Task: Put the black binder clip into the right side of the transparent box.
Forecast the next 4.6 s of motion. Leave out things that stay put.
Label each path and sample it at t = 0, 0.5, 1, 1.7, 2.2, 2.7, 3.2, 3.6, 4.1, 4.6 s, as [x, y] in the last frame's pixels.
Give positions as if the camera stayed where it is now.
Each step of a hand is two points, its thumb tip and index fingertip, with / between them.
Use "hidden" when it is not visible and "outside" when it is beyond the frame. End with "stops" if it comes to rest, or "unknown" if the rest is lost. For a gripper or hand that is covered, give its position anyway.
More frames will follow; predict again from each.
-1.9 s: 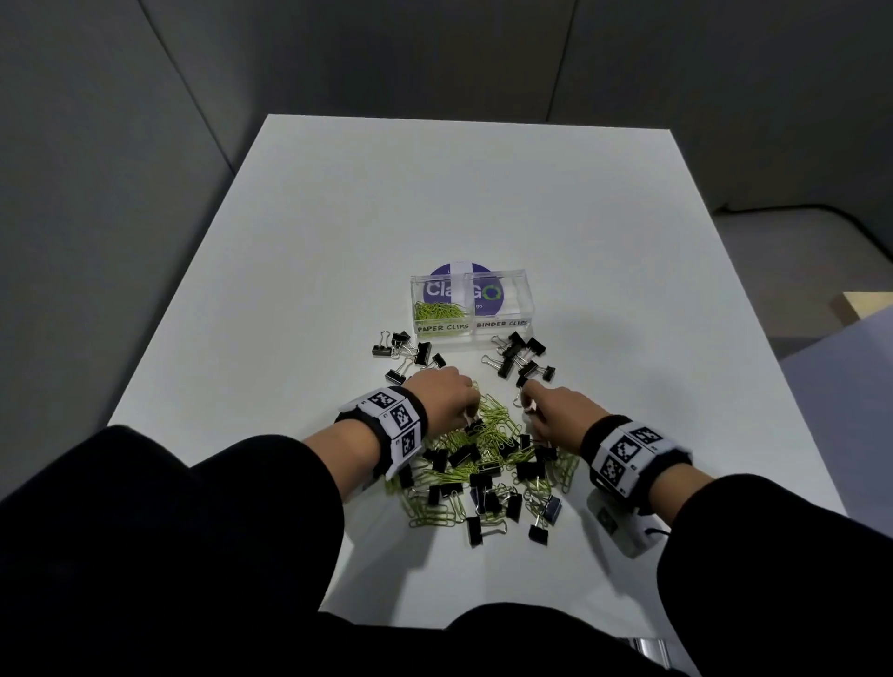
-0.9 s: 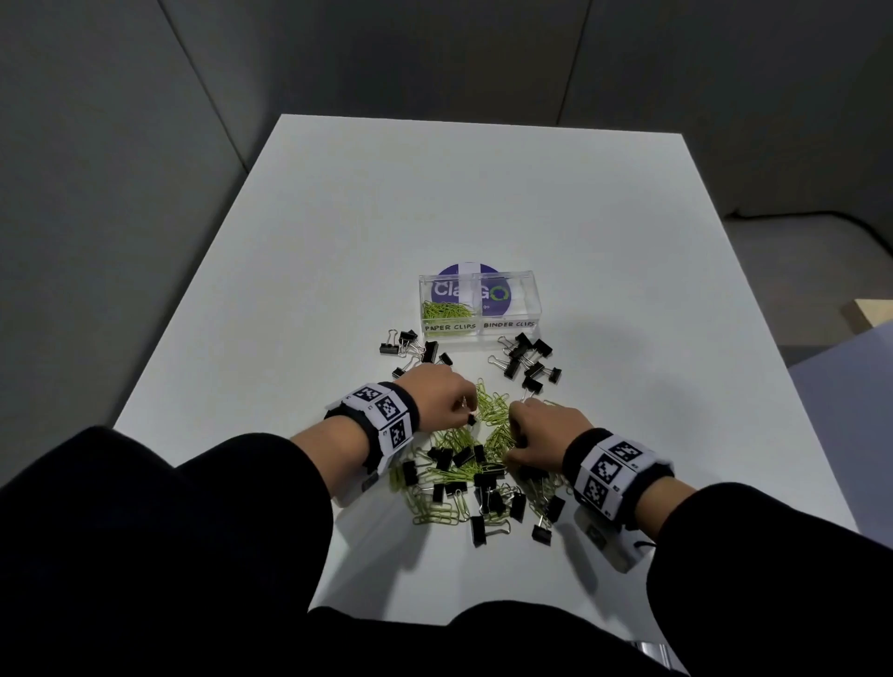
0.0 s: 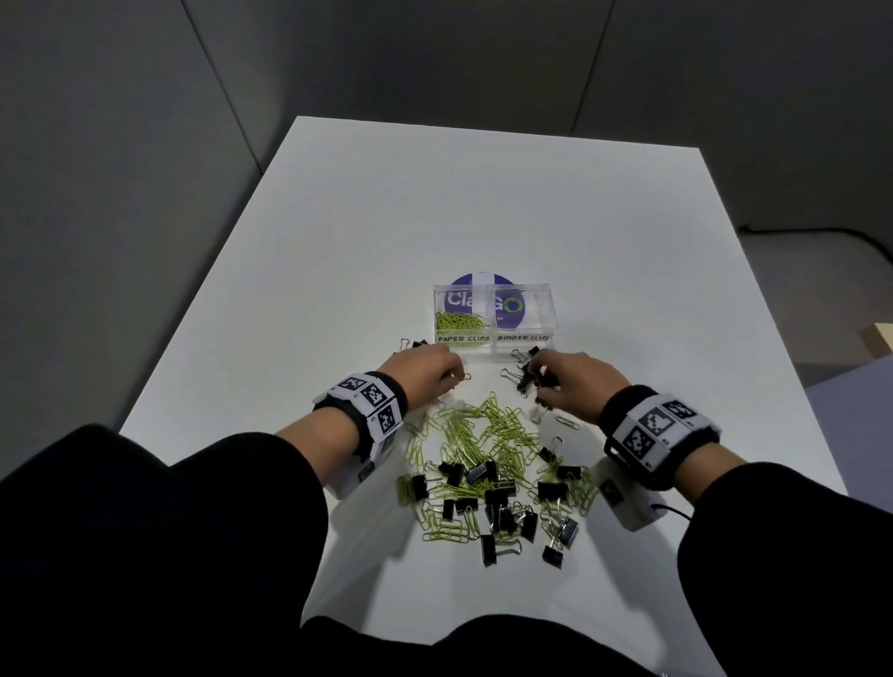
left hand: [460, 373]/[462, 372] [463, 396]/[464, 389] [488, 489]/[483, 454] [442, 434]/[439, 426] [456, 473]/[448, 444] [468, 463]/[468, 436] [471, 451]/[463, 436] [462, 441]/[455, 430] [475, 377]/[473, 372] [499, 378]/[513, 353]
right hand: [538, 384]/[530, 366] [527, 392]/[527, 374] [549, 441]/[545, 433] [547, 457]/[530, 434] [533, 449]/[539, 440] [583, 437]/[576, 441] [554, 475]/[591, 470] [555, 468]/[574, 466] [533, 373]/[541, 359] [541, 375]/[534, 349]

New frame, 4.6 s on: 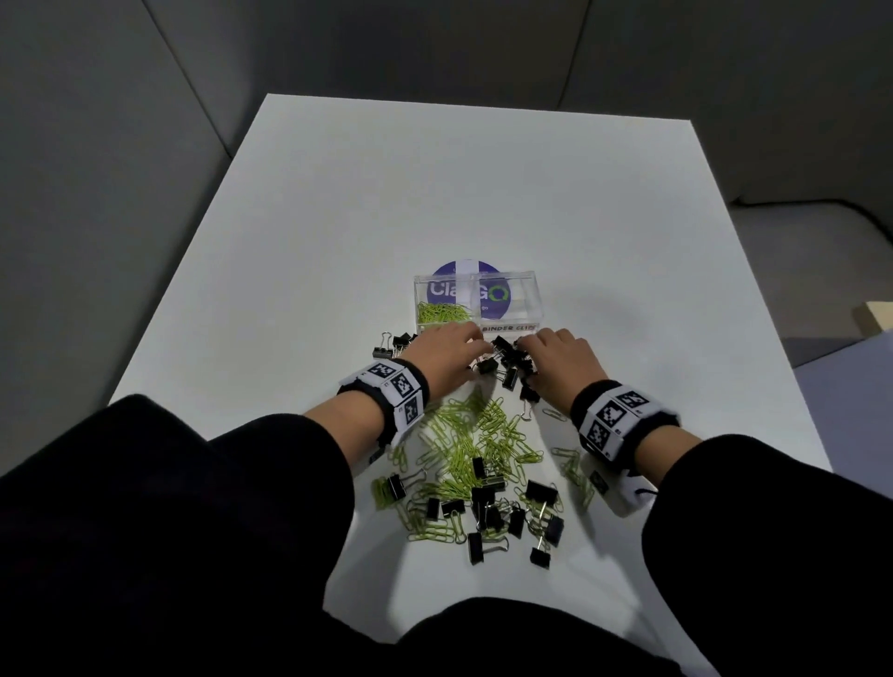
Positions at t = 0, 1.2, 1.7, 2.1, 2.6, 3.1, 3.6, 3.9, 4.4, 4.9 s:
left hand: [483, 371]/[497, 345] [421, 479]/[414, 456] [419, 462]/[416, 455] [459, 452]/[450, 459] [475, 439]/[464, 422] [447, 512]/[450, 477] [439, 497]/[449, 475] [430, 496]/[433, 476] [419, 373]/[418, 359] [419, 346]/[413, 329]
right hand: [526, 367]/[519, 340] [503, 447]/[490, 443] [487, 470]/[487, 459] [501, 465]/[487, 452] [486, 430]/[487, 422] [515, 435]/[520, 433] [494, 491]/[461, 478] [488, 487]/[467, 469] [541, 350]/[544, 345] [548, 350]/[548, 321]

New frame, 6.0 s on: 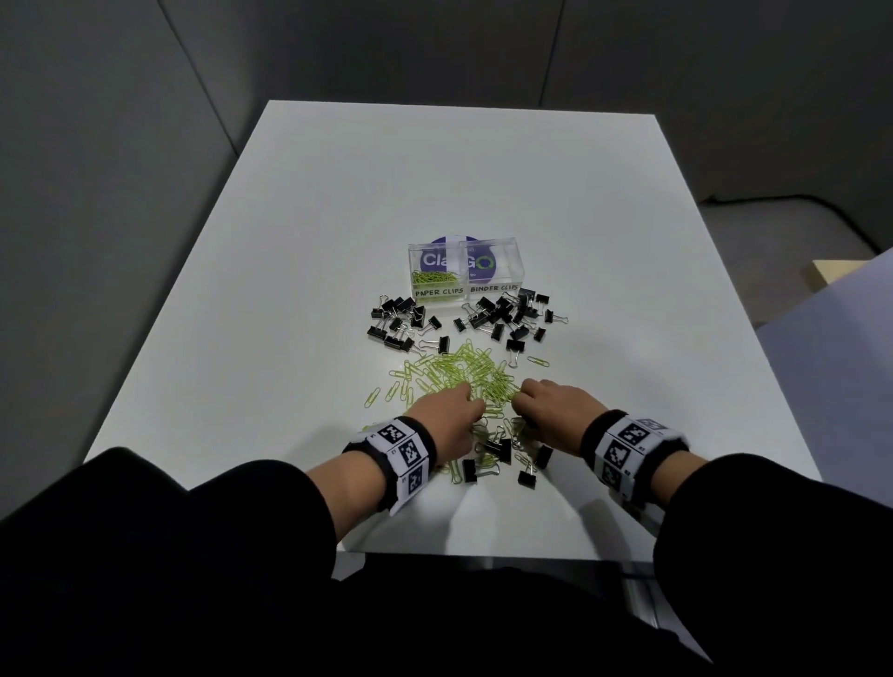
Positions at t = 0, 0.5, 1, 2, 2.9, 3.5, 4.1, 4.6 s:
black binder clip: [469, 470] [469, 470] [469, 470] [469, 470] [469, 470] [476, 467] [412, 345] [384, 286]
black binder clip: [526, 479] [526, 479] [526, 479] [516, 437] [514, 427] hidden hidden hidden
black binder clip: [543, 456] [543, 456] [527, 428] hidden hidden hidden hidden hidden
black binder clip: [449, 442] [449, 442] [457, 445] [476, 425] hidden hidden hidden hidden
black binder clip: [502, 449] [502, 449] [502, 449] [502, 449] [502, 449] [492, 438] [484, 431] [517, 326]
left hand: [468, 427]/[473, 410] [440, 414]/[446, 416] [460, 452]/[466, 426] [484, 431]/[475, 404] [476, 432]/[465, 427] [475, 458]/[474, 440] [422, 353]/[418, 343] [382, 293]/[381, 290]
right hand: [527, 421]/[520, 405] [540, 416]/[523, 397] [511, 446]/[528, 429] [510, 439]/[516, 420] [511, 426]/[510, 412] [493, 441]/[479, 418] [482, 440]/[489, 420] [504, 337]/[514, 326]

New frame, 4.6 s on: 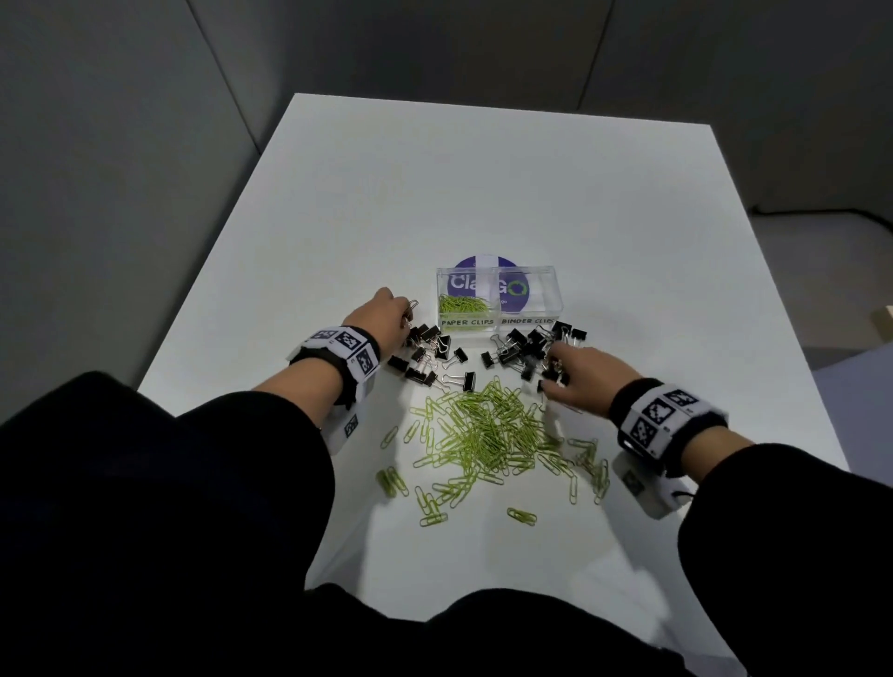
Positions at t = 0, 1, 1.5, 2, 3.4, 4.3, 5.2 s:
left hand: [406, 321]/[405, 315] [405, 373]/[404, 336] [420, 472]/[430, 430] [447, 442]/[458, 402] [469, 435]/[483, 408] [471, 415]/[487, 385] [454, 466]/[475, 408]
right hand: [538, 381]/[548, 368] [576, 428]/[587, 390] [561, 458]/[558, 429] [596, 362]/[590, 365] [565, 330]/[568, 331] [537, 430]/[531, 419] [518, 431]/[486, 379]

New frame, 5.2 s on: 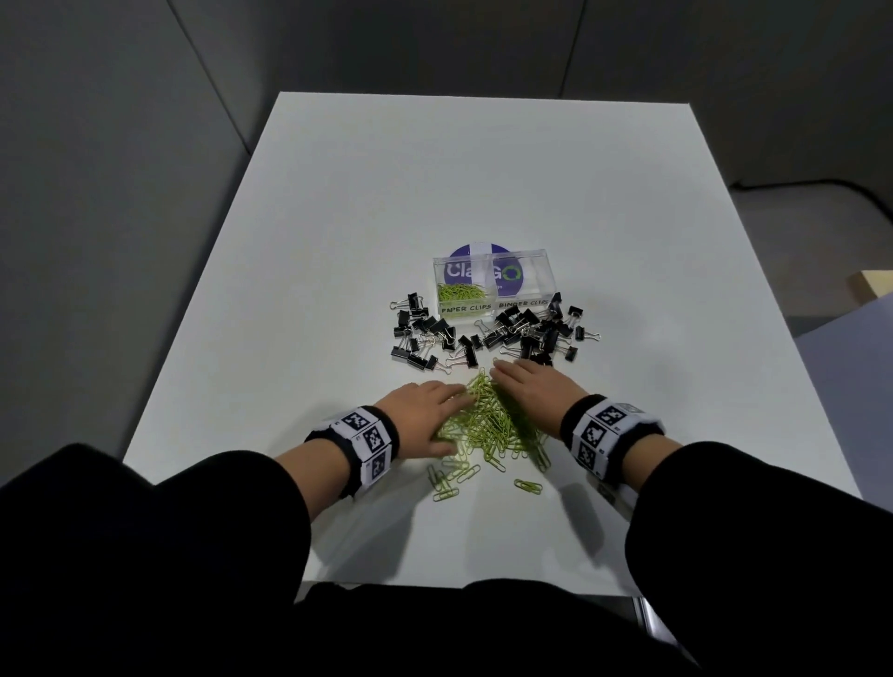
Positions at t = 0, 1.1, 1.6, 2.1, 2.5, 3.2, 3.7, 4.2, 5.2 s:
small bunch of green paper clips: hidden hidden hidden hidden hidden hidden hidden [475, 409] [457, 312]
small bunch of green paper clips: hidden hidden hidden hidden hidden hidden hidden [519, 416] [498, 261]
left hand: [462, 444]/[479, 389] [460, 490]/[479, 411] [450, 467]/[455, 392] [448, 460]/[452, 390] [462, 445]/[467, 387] [483, 448]/[489, 397] [473, 410]/[479, 400] [470, 405]/[479, 401] [451, 306]/[460, 299]
right hand: [521, 408]/[488, 360] [515, 493]/[499, 410] [531, 464]/[529, 382] [514, 458]/[519, 378] [506, 457]/[495, 383] [517, 428]/[509, 405] [512, 420]/[506, 405] [524, 414]/[516, 404] [504, 267]/[498, 259]

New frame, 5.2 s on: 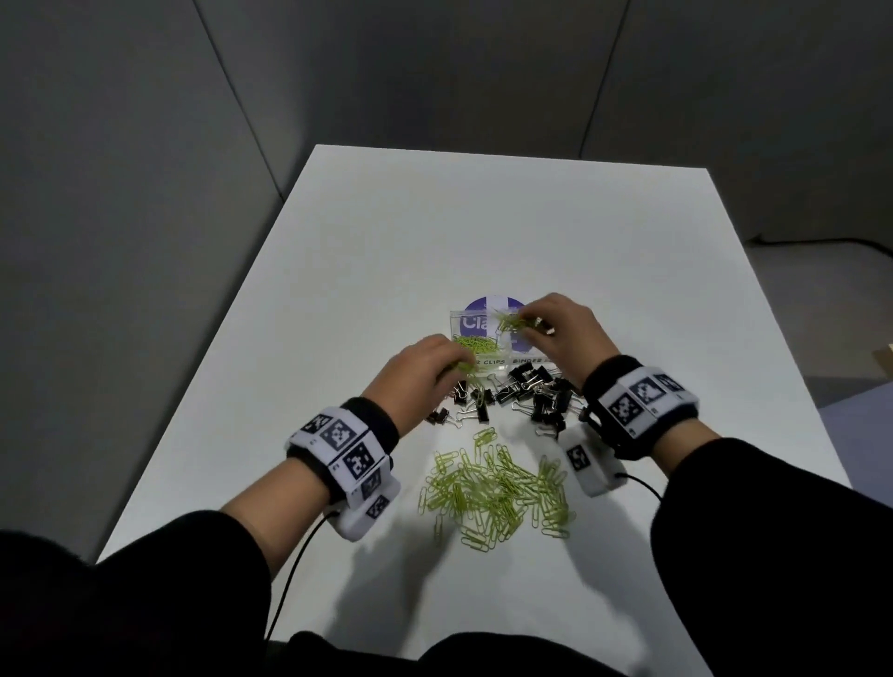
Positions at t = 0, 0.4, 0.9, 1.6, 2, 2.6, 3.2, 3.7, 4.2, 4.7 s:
small bunch of green paper clips: [470, 371] [455, 301] [491, 346] [475, 344] stops
small bunch of green paper clips: [513, 322] [472, 339] [475, 343] stops
left hand: [465, 367]/[474, 359] [445, 291]/[453, 287] [489, 336]/[491, 338] [487, 469]/[503, 434] [439, 517]/[463, 448] [442, 517]/[453, 457] [472, 525]/[486, 438] [478, 507]/[484, 446] [470, 483]/[475, 456] [469, 463]/[474, 452]
right hand: [519, 329]/[514, 320] [486, 336]/[469, 323] [544, 419]/[538, 414] [531, 495]/[534, 479] [558, 532]/[560, 491] [514, 534]/[524, 447] [495, 532]/[498, 441] [492, 517]/[503, 459] [505, 483]/[504, 463] [512, 473]/[509, 458]

